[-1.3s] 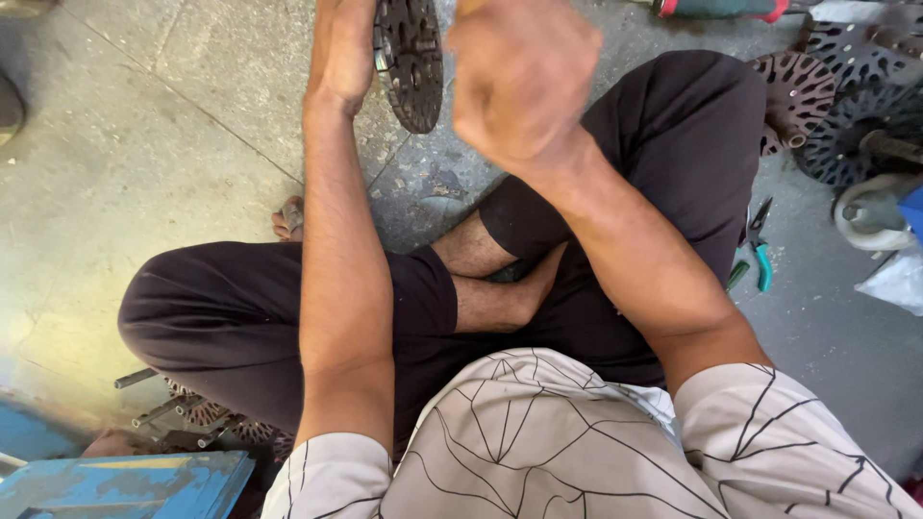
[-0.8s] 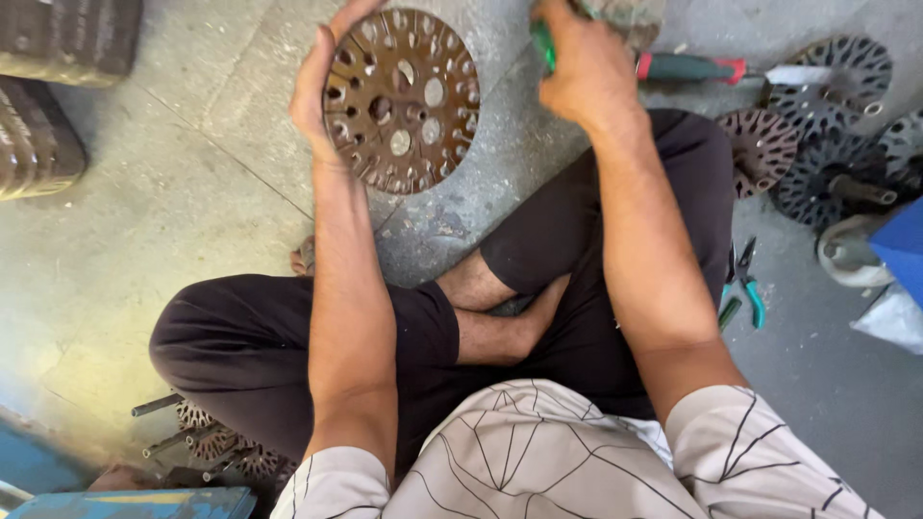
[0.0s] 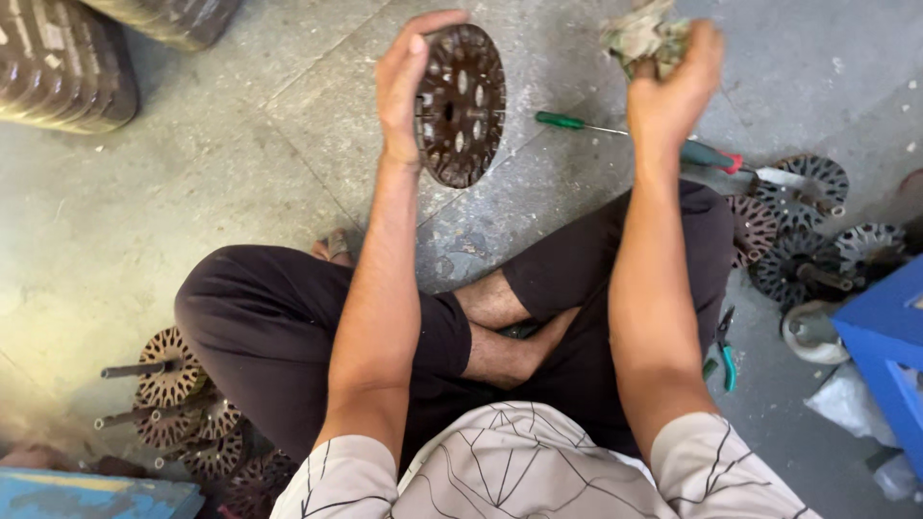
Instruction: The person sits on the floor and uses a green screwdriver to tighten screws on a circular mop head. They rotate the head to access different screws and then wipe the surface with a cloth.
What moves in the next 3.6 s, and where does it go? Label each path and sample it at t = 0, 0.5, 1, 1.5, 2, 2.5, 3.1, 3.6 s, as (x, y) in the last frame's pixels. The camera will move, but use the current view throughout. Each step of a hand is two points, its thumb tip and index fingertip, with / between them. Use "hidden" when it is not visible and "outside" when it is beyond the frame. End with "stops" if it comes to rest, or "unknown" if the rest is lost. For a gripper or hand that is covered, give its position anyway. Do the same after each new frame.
brown slotted metal disc: (460, 105) (458, 84) (480, 128) (486, 130) (447, 93) (570, 85) (469, 77) (512, 90)
dirty crumpled cloth: (643, 39) (518, 135) (524, 88) (541, 126) (535, 102) (648, 66) (564, 141) (650, 125)
left hand: (422, 44)/(460, 16) (424, 37)/(448, 22) (422, 59)/(455, 66) (453, 83)/(460, 60) (378, 56)/(407, 42) (514, 76)/(524, 47) (461, 82)/(494, 66) (514, 92)/(516, 77)
right hand: (640, 69)/(671, 36) (531, 153)/(521, 119) (561, 113)/(557, 76) (550, 164)/(546, 136) (564, 138)/(551, 116) (644, 85)/(637, 45) (582, 143)/(577, 118) (685, 134)/(672, 109)

